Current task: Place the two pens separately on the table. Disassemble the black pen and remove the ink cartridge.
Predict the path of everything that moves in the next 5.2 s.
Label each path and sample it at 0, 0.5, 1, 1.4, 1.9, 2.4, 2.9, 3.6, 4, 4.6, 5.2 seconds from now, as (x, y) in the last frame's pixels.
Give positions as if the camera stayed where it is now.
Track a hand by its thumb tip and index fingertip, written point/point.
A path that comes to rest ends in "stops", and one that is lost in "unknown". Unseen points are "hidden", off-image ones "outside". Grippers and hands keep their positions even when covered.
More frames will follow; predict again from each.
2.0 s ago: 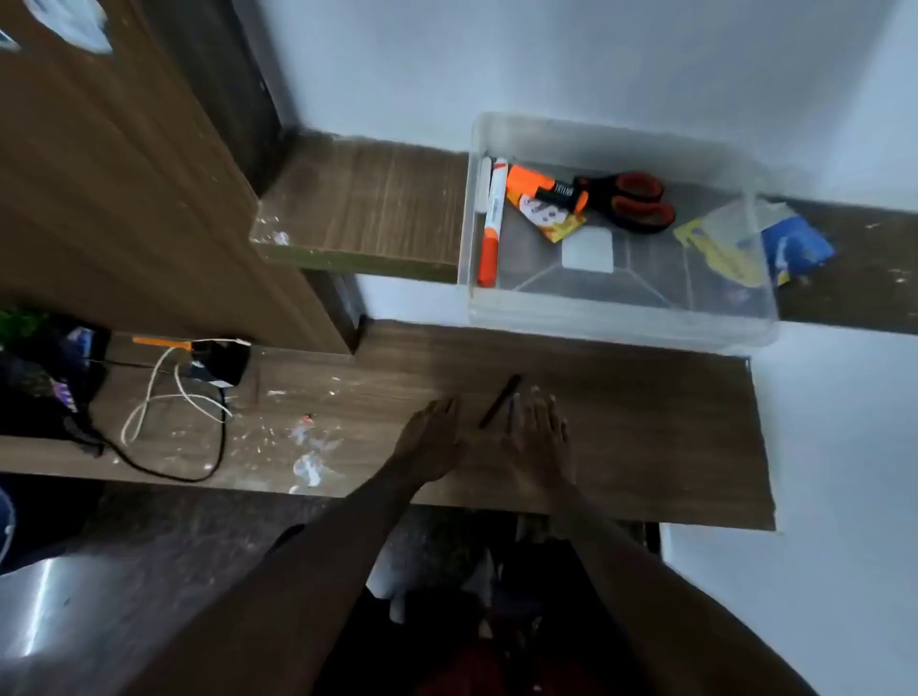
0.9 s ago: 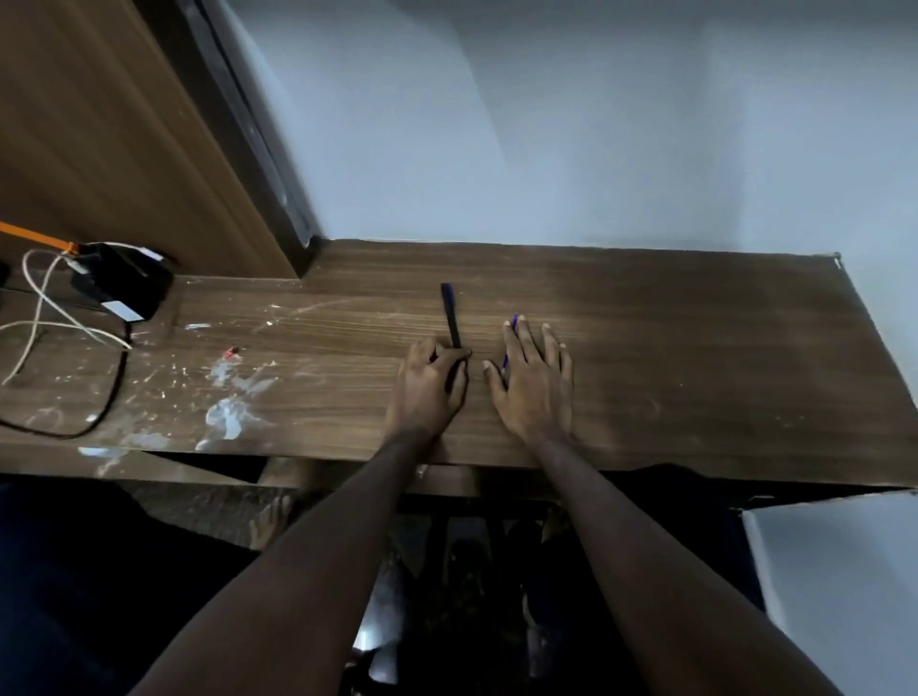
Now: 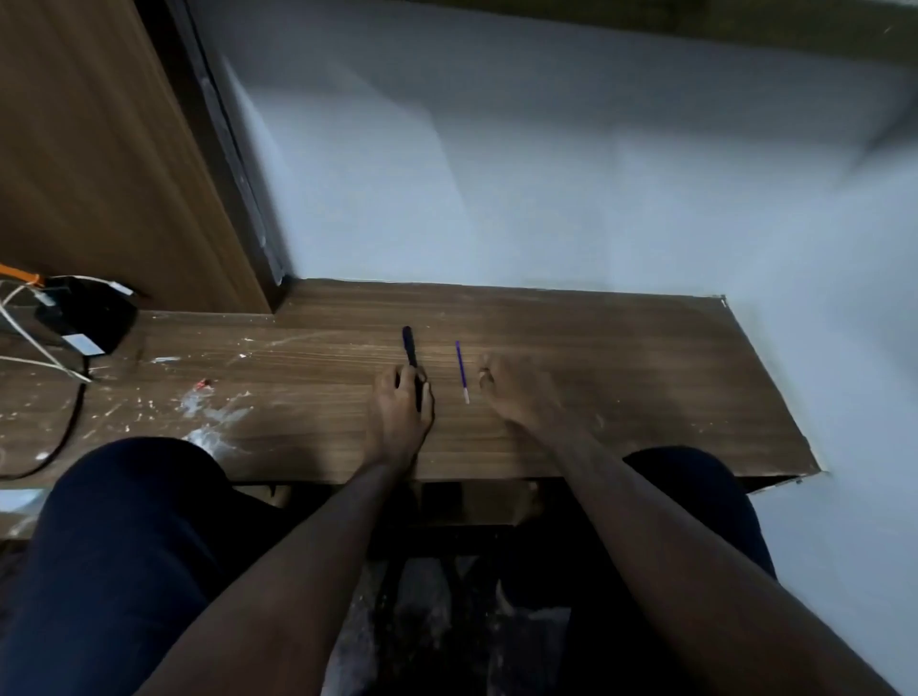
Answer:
black pen barrel: (416, 379) (422, 370) (457, 400) (455, 366) (480, 448) (462, 400) (442, 402) (434, 396) (434, 397) (441, 404) (443, 407)
black pen cap: (409, 340) (435, 336) (447, 328) (440, 322) (410, 337) (414, 330) stops
blue-tipped pen grip section: hidden hidden hidden hidden (453, 394) (444, 353) (438, 353) (423, 348) (421, 350) (424, 353) (416, 334)
left hand: (425, 390)/(419, 385) (413, 386)/(413, 390) (431, 340)/(424, 370) (443, 345)/(440, 374) (404, 352)/(400, 369) (416, 341)/(412, 369) (434, 347)/(450, 348) (424, 334)/(430, 338) (420, 337)/(427, 340) (430, 333)/(426, 352) (417, 333)/(419, 345)
right hand: (490, 373)/(485, 383) (448, 366)/(442, 377) (439, 357)/(431, 362) (442, 356)/(438, 376) (448, 407)/(442, 416) (449, 381)/(430, 379) (434, 377)/(423, 384) (425, 373)/(423, 377) (420, 376)/(422, 380) (418, 386)/(432, 383) (418, 398)/(428, 384)

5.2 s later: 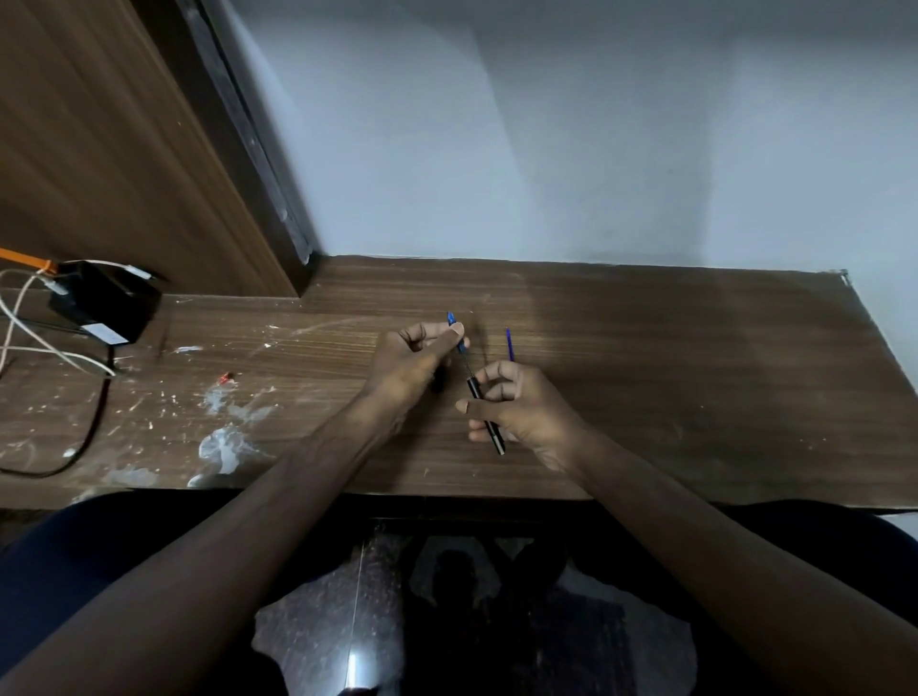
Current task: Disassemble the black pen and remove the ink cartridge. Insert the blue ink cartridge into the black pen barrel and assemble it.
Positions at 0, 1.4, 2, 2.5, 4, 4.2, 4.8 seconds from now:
black pen barrel: (488, 418) (494, 422) (525, 451) (543, 384) (495, 387) (496, 388) (494, 396)
blue-tipped pen grip section: (456, 330) hidden (501, 400) stops
black ink cartridge: (468, 366) (485, 359) (473, 355) (473, 375) stops
blue ink cartridge: (509, 346) (509, 346) (509, 346) (509, 346) (454, 322) (461, 322) (484, 343)
left hand: (458, 327)/(460, 341) (487, 364)/(478, 375) (466, 335)/(452, 344) (462, 334)/(449, 346) (458, 318)/(458, 328) (465, 316)/(461, 328) (485, 362)/(481, 356)
right hand: (458, 407)/(470, 389) (479, 390)/(472, 391) (506, 423)/(501, 428) (519, 397)/(529, 401) (487, 386)/(472, 388) (487, 383)/(473, 388) (484, 361)/(475, 368)

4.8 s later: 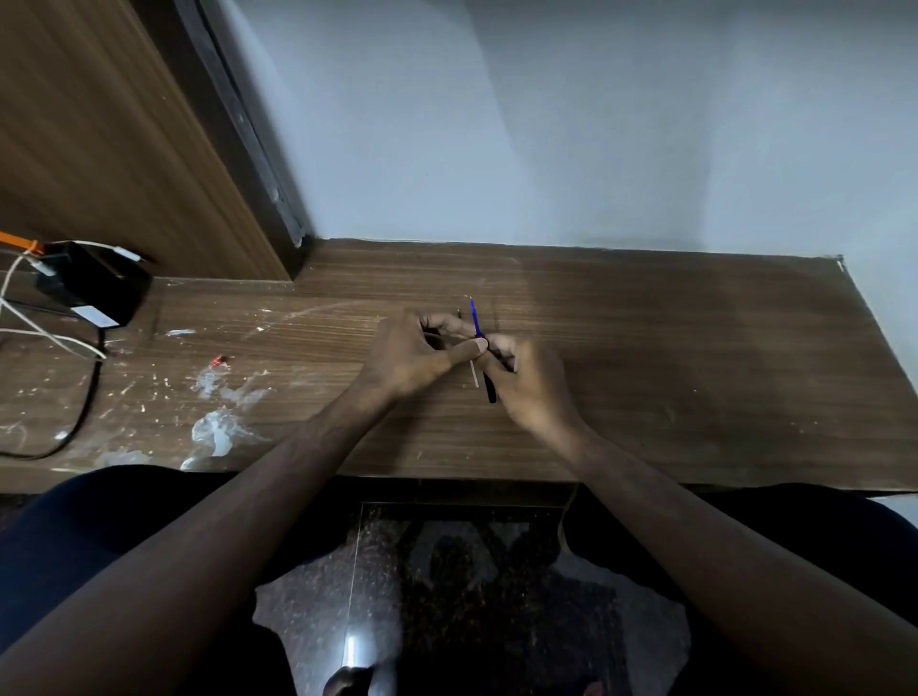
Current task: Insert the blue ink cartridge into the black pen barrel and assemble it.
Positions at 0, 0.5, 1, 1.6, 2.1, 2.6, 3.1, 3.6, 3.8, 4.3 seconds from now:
black pen barrel: (488, 379) (468, 349) (455, 374) (443, 380) (447, 367) (451, 362) (450, 373) stops
blue-tipped pen grip section: (493, 379) (493, 379) (502, 374) (505, 297) (491, 314) (478, 319) stops
blue ink cartridge: (476, 323) (454, 295) (463, 317) (479, 328) (475, 338) hidden hidden hidden hidden hidden
left hand: (479, 345)/(475, 339) (460, 316)/(456, 319) (460, 347)/(455, 343) (465, 353)/(464, 346) (463, 353)/(464, 347) (468, 343)/(470, 336) stops
right hand: (478, 344)/(468, 351) (524, 361)/(527, 351) (499, 387)/(506, 369) (513, 301)/(516, 296) (498, 316)/(501, 312) (482, 321)/(483, 319) (486, 309)/(487, 316) (489, 308)/(483, 314) (484, 308)/(486, 317) (485, 309)/(474, 310)

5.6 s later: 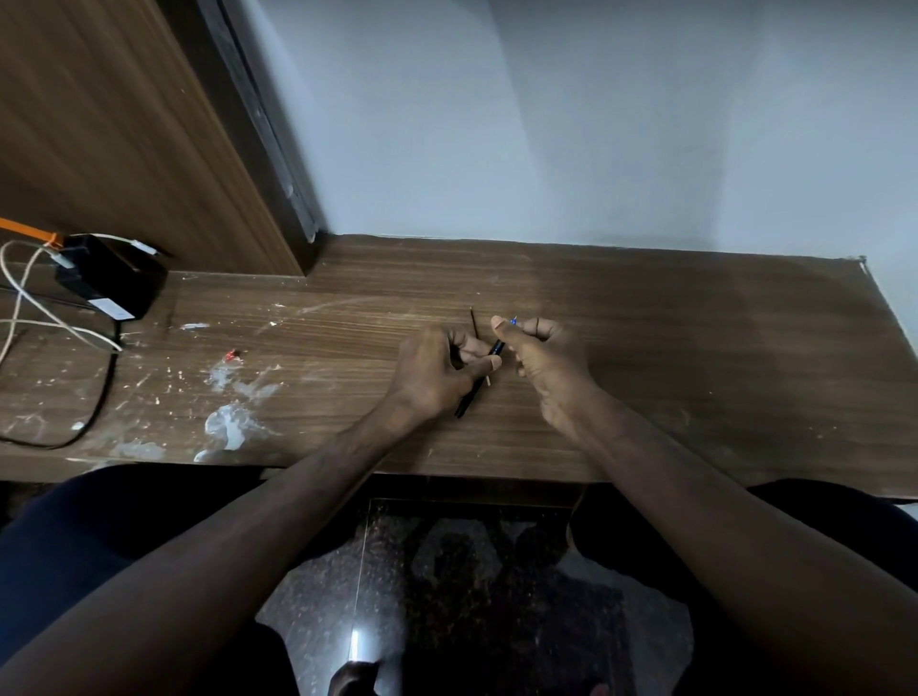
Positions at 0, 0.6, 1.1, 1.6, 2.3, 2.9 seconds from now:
black pen barrel: (472, 392) (490, 353) (496, 367) (474, 379) (482, 378) (483, 386)
black pen cap: hidden (446, 358) (445, 353) (428, 296) (454, 316) (468, 318)
blue-tipped pen grip section: (503, 337) (494, 299) (494, 314) (455, 329) hidden hidden
left hand: (492, 363)/(489, 361) (458, 323)/(454, 336) (448, 363)/(441, 331) (430, 288)/(415, 281) (466, 309)/(447, 304) (474, 317)/(463, 305)
right hand: (492, 318)/(500, 335) (483, 354)/(491, 348) (491, 369)/(499, 363) (474, 381)/(477, 371) (474, 369)/(479, 366) (473, 374)/(479, 376)

